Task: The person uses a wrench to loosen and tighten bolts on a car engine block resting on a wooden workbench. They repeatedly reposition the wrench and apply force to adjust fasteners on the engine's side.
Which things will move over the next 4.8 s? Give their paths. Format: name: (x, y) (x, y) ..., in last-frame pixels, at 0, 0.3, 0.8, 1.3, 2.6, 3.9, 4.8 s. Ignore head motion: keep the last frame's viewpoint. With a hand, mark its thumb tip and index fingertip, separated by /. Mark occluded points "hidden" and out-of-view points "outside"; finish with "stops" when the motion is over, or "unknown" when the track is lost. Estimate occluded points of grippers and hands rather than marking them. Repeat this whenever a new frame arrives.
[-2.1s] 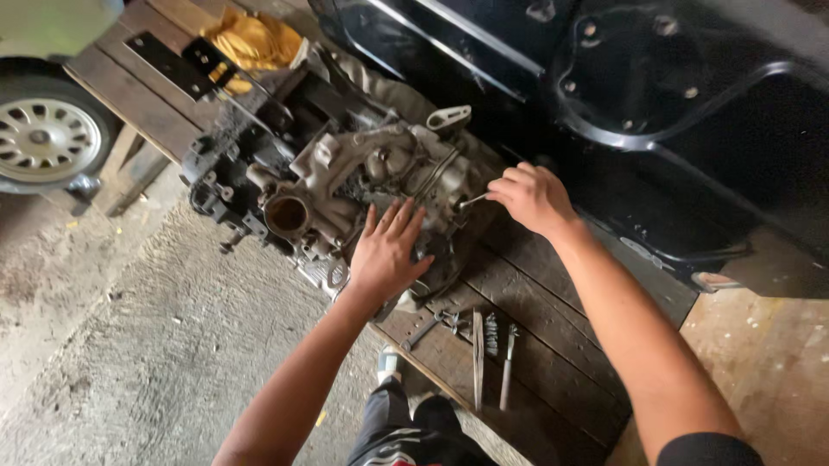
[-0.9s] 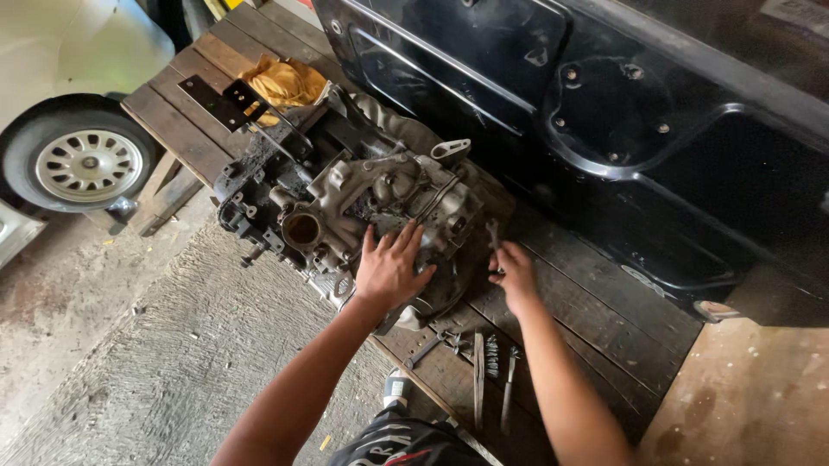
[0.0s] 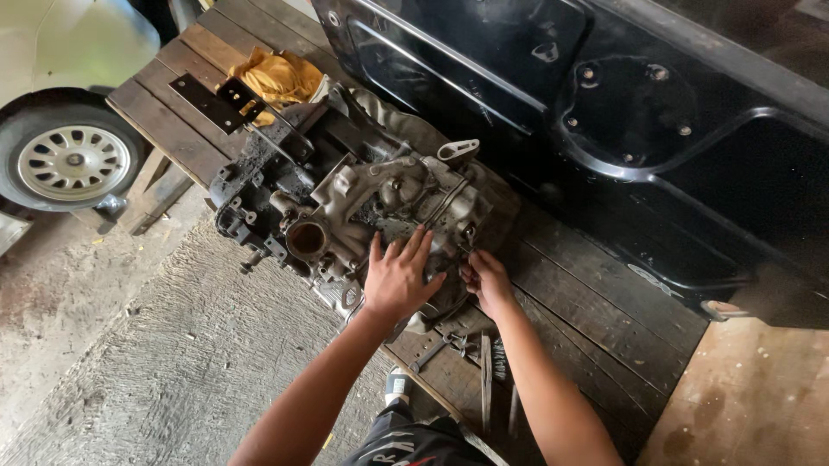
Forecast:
small silver wrench: (471, 247) (473, 247) (486, 221) (490, 226) (468, 250) (484, 218) (492, 255)
right hand: (472, 253)/(470, 261) (475, 252)/(472, 258) (498, 218)/(502, 213) (502, 227)/(510, 224) (473, 256)/(472, 265) (487, 213)/(495, 206) (498, 263)/(494, 267)

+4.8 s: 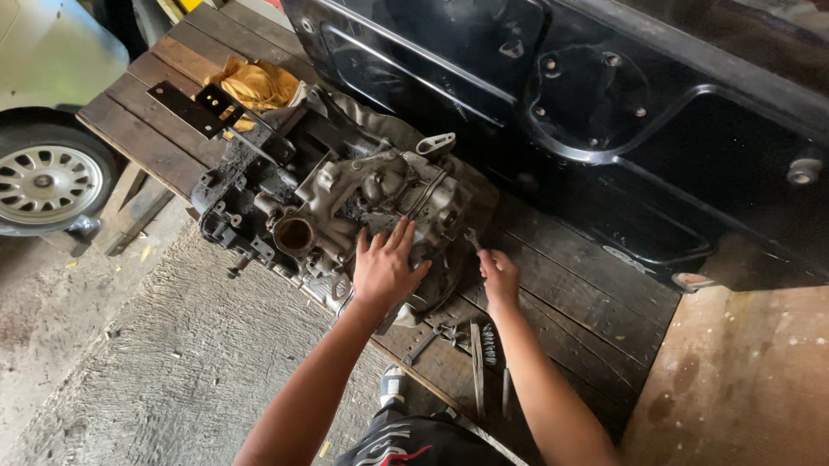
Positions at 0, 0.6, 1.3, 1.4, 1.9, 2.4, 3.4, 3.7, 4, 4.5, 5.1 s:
small silver wrench: (477, 246) (458, 237) (458, 238) (459, 235) (469, 214) (490, 211) (462, 235) (461, 238) (471, 228) (489, 217) (478, 242)
right hand: (483, 254)/(480, 258) (462, 244)/(459, 251) (458, 240)/(457, 249) (463, 236)/(463, 243) (476, 210)/(489, 201) (503, 212)/(505, 207) (466, 239)/(463, 239) (463, 242)/(463, 246) (482, 229)/(486, 225) (498, 223)/(501, 221) (485, 252)/(482, 253)

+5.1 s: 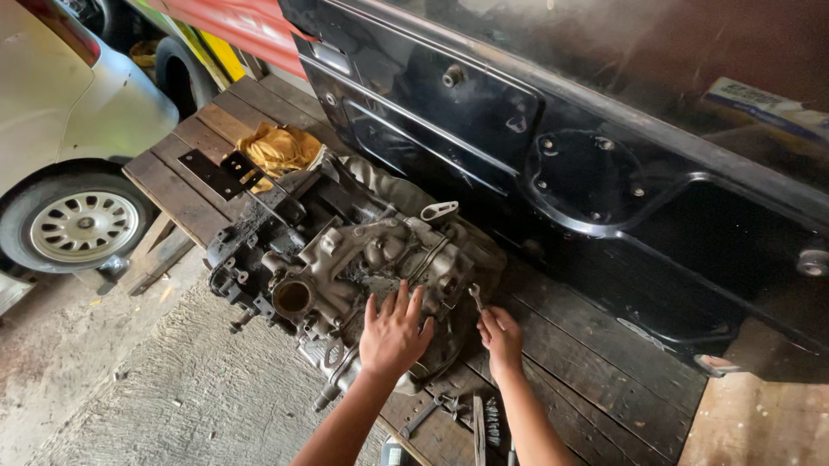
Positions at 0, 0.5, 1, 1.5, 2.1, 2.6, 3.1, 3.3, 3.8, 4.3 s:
small silver wrench: (478, 302) (461, 301) (464, 296) (466, 283) (477, 309) (464, 298) (459, 298) (466, 294) (468, 276) (491, 281)
right hand: (484, 313)/(481, 313) (468, 307)/(467, 308) (468, 301)/(468, 300) (480, 281)/(483, 274) (481, 322)/(479, 316) (469, 306)/(469, 310) (460, 305)/(456, 312) (471, 294)/(471, 305) (477, 273)/(487, 269) (499, 292)/(494, 292)

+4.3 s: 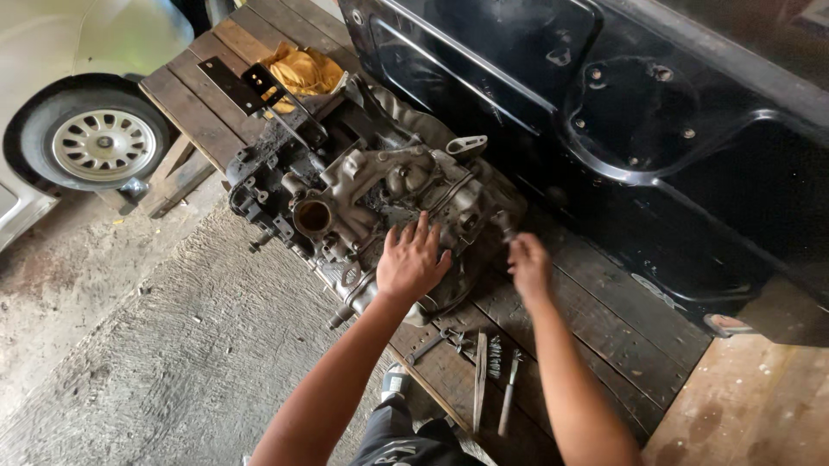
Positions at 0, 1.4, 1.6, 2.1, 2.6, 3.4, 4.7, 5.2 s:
small silver wrench: (506, 230) (472, 242) (473, 243) (486, 222) (504, 214) (477, 246) (482, 243) (507, 244)
right hand: (513, 241)/(507, 241) (475, 247)/(472, 256) (476, 248)/(474, 258) (498, 218)/(506, 210) (520, 219)/(523, 215) (479, 253)/(477, 258) (485, 246)/(485, 255) (510, 252)/(507, 260)

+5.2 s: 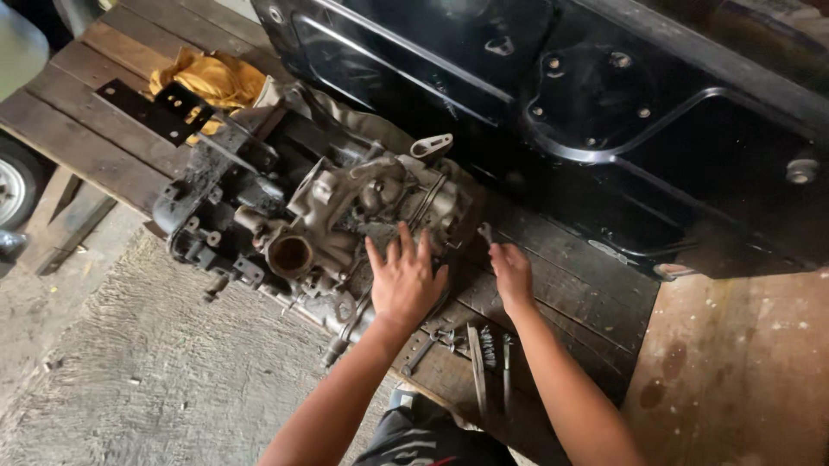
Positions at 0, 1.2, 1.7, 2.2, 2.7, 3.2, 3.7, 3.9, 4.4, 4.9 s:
small silver wrench: (488, 238) (459, 245) (458, 246) (461, 242) (473, 224) (486, 216) (465, 233) stops
right hand: (493, 245)/(490, 254) (465, 248)/(464, 256) (465, 250)/(464, 260) (463, 244)/(463, 250) (479, 222)/(487, 218) (497, 221)/(500, 215) (472, 239)/(472, 242) (470, 239)/(468, 240) stops

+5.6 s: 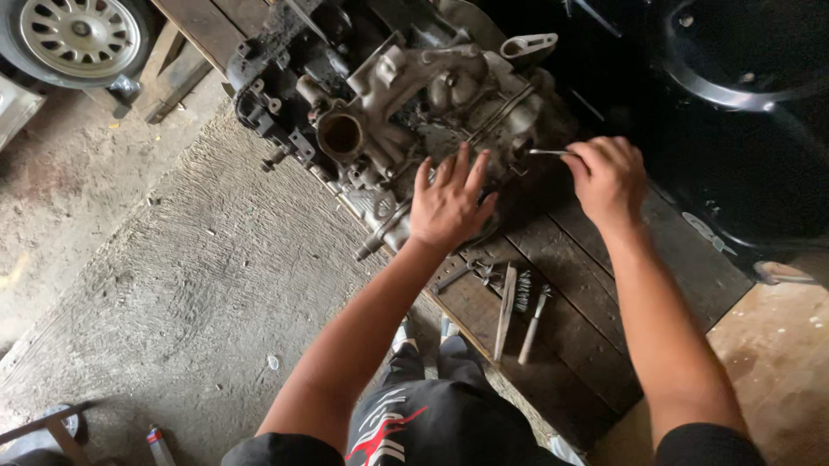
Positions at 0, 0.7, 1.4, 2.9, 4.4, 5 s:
small silver wrench: (552, 153) (540, 168) (516, 171) (524, 178) (517, 180) (539, 147)
right hand: (567, 156)/(573, 151) (547, 175)/(547, 177) (518, 180)/(517, 183) (531, 190)/(530, 186) (522, 187)/(520, 190) (558, 143)/(559, 139)

